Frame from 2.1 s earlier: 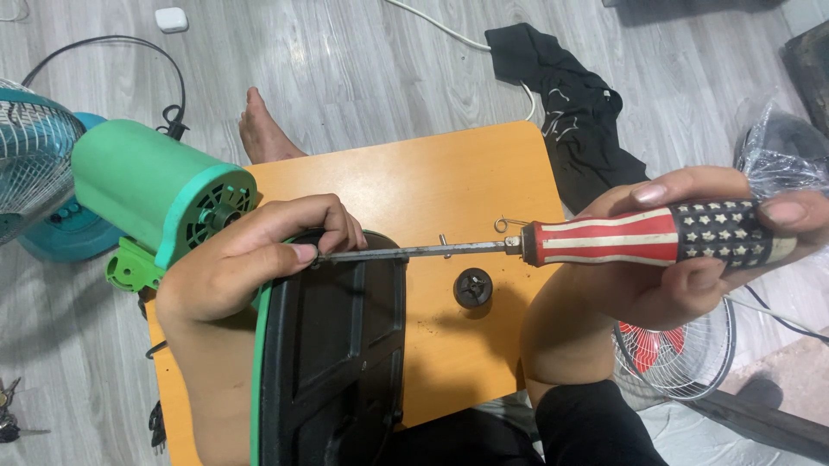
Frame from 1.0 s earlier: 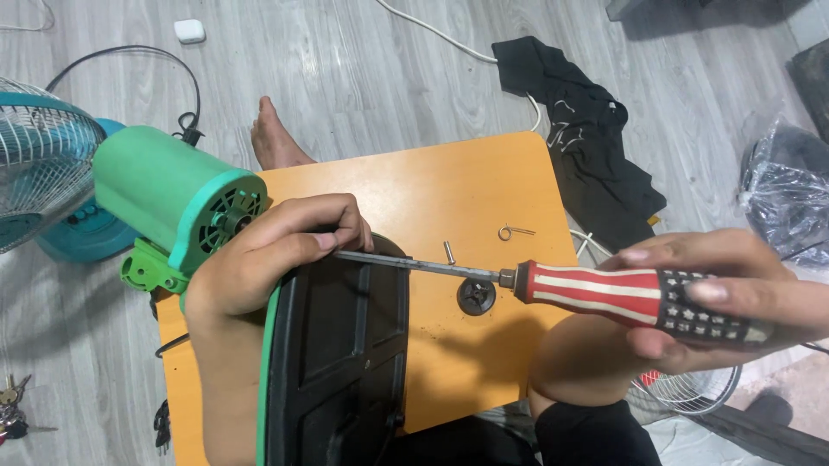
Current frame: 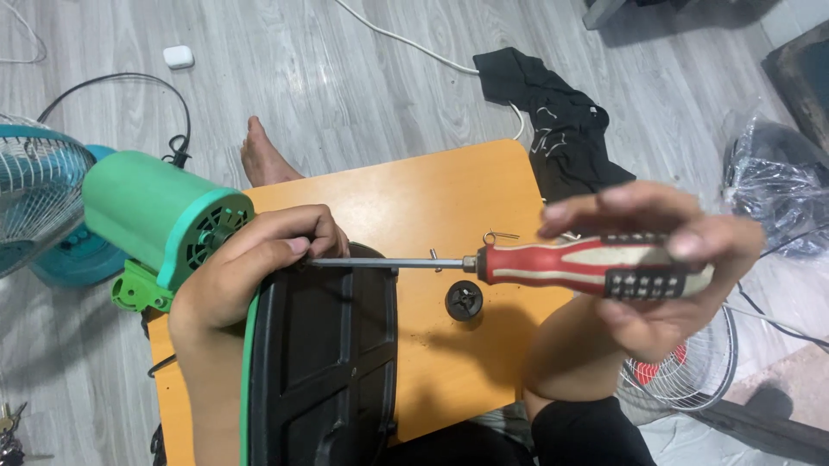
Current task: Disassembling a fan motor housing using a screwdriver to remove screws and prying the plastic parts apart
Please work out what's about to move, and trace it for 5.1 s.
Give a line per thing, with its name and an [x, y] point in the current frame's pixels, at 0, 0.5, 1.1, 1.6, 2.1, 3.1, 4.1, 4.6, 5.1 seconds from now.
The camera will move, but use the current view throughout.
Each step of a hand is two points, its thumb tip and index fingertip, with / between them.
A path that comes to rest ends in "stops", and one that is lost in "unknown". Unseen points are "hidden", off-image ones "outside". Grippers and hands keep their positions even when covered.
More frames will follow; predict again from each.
screwdriver with stars-and-stripes handle: [531, 265] [515, 244] [522, 251] [524, 278] [521, 267] [515, 335] [509, 247] [517, 259] [514, 254]
left hand: [296, 253]/[307, 264] [290, 248]/[305, 260] [290, 240]/[309, 257] [291, 250]/[306, 262] [292, 246]/[307, 262] [296, 234]/[314, 255] stops
right hand: [606, 304]/[678, 243] [591, 279]/[639, 207] [578, 285]/[652, 218] [579, 337]/[648, 271] [593, 306]/[625, 234] [579, 404]/[697, 329] [586, 280]/[658, 245] [592, 287]/[650, 244] [588, 285]/[633, 217]

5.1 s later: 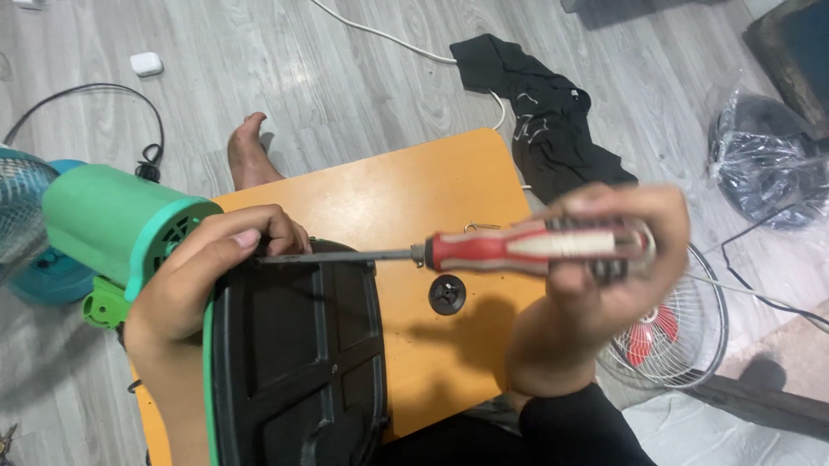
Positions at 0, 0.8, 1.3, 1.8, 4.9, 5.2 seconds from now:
screwdriver with stars-and-stripes handle: [477, 251] [550, 207] [475, 136] [448, 165] [440, 176] [454, 148]
green fan base with black underside: [295, 360] [332, 327] [357, 299] [360, 297] hidden outside
left hand: [248, 240]/[265, 265] [259, 266]/[267, 272] [250, 264]/[269, 262] [252, 269]/[272, 265] unknown
right hand: [551, 281]/[597, 208] [548, 199]/[604, 160] [507, 111]/[513, 92] [474, 154]/[474, 141] [472, 188]/[472, 160] [492, 153]/[495, 131]

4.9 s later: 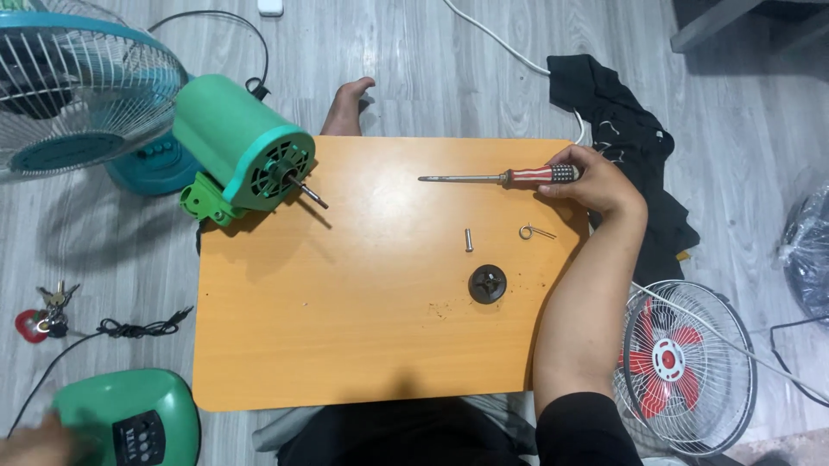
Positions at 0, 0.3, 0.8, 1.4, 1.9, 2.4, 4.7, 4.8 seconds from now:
screwdriver with stars-and-stripes handle: [516, 176] [545, 149] [722, 133] [727, 178] [685, 219] [643, 200] [607, 337] [605, 315]
green fan motor housing: [244, 146] [244, 146] [248, 150] [305, 192] [351, 234] [366, 203] [405, 294] [406, 294]
right hand: [544, 195]/[551, 169] [584, 163]/[592, 142] [813, 181]/[814, 145] outside [825, 242]/outside [752, 216]/[789, 179] [657, 350]/[691, 327] [702, 379]/[709, 296]

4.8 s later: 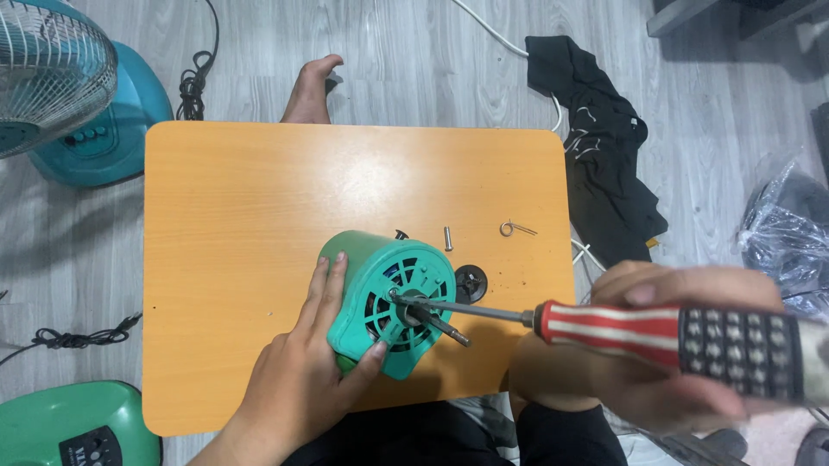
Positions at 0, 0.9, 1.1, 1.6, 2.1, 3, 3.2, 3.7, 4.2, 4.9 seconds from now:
screwdriver with stars-and-stripes handle: [602, 330] [590, 355] [594, 364] [555, 391] [601, 405] [645, 335] [628, 338] [631, 343] [620, 357] [612, 349]
green fan motor housing: [386, 296] [384, 296] [387, 294] [388, 292] [410, 298] [417, 272] [415, 272] [413, 273] [405, 280] [402, 281]
left hand: [378, 344]/[333, 258] [372, 342]/[329, 257] [381, 339]/[335, 253] [390, 338]/[345, 248] [411, 343]/[423, 247] [395, 268]/[435, 201] [391, 266]/[436, 201] [390, 269]/[436, 207] [405, 264]/[431, 213] [395, 276]/[432, 235]
right hand: [707, 406]/[708, 311] [643, 402]/[716, 358] [634, 417]/[710, 328] [668, 449]/[664, 445] [712, 439]/[728, 425] [710, 418]/outside [794, 458]/outside [778, 464]/[828, 383] [689, 449]/outside [663, 431]/[769, 431]

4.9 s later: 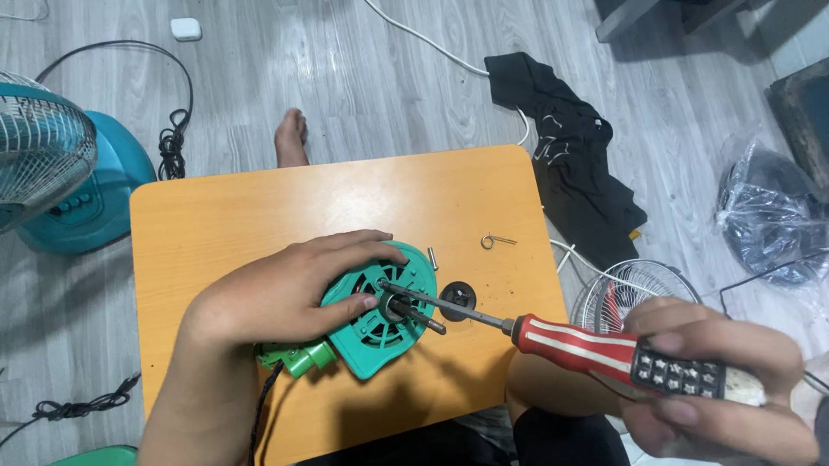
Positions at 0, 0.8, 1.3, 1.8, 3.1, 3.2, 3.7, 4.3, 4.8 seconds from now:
screwdriver with stars-and-stripes handle: [570, 347] [539, 292] [527, 280] [581, 295] [599, 293] [599, 293] [599, 299] [596, 302] [572, 299]
green fan motor housing: [373, 308] [349, 302] [342, 292] [318, 289] [296, 308] [297, 308] [298, 311] [290, 319] [311, 300]
left hand: [365, 304]/[396, 260] [334, 297]/[355, 270] [326, 282]/[339, 268] [296, 275]/[307, 264] [269, 289]/[264, 281] [274, 284]/[257, 285] [256, 304]/[270, 286] [234, 322]/[239, 296] [286, 304]/[293, 261]
right hand: [625, 419]/[709, 406] [593, 334]/[682, 293] [561, 307]/[656, 297] [656, 327]/[753, 332] [696, 354]/[795, 325] [693, 343]/[791, 332] [701, 350]/[788, 323] [687, 334]/[791, 331] [681, 292]/[742, 243]

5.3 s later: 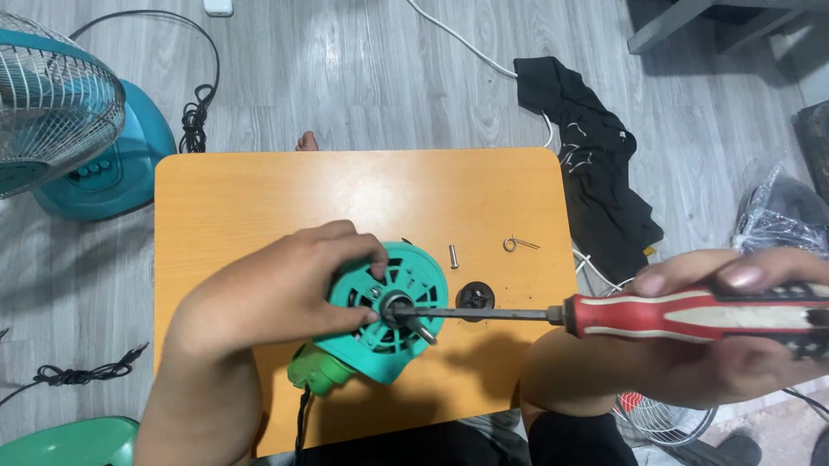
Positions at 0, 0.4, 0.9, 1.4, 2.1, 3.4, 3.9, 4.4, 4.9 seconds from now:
screwdriver with stars-and-stripes handle: [615, 317] [610, 329] [606, 342] [605, 347] [586, 346] [657, 338] [688, 341] [681, 335] [675, 332]
green fan motor housing: [378, 311] [387, 320] [386, 319] [387, 317] [390, 302] [395, 302] [358, 271] [349, 274] [334, 287]
left hand: [357, 321]/[374, 276] [377, 329]/[397, 294] [374, 329]/[393, 292] [373, 328]/[391, 288] [369, 311]/[381, 265] [389, 293]/[403, 280] [332, 251]/[333, 238] [346, 244]/[336, 226] [320, 260]/[315, 243]
right hand: [769, 349]/[822, 296] [756, 369]/[816, 317] [733, 375]/[723, 320] [738, 394]/[742, 323] [647, 416]/[707, 340] [775, 369]/[776, 370] [811, 309]/[821, 358] [814, 353]/[807, 348] [775, 309]/[815, 358]

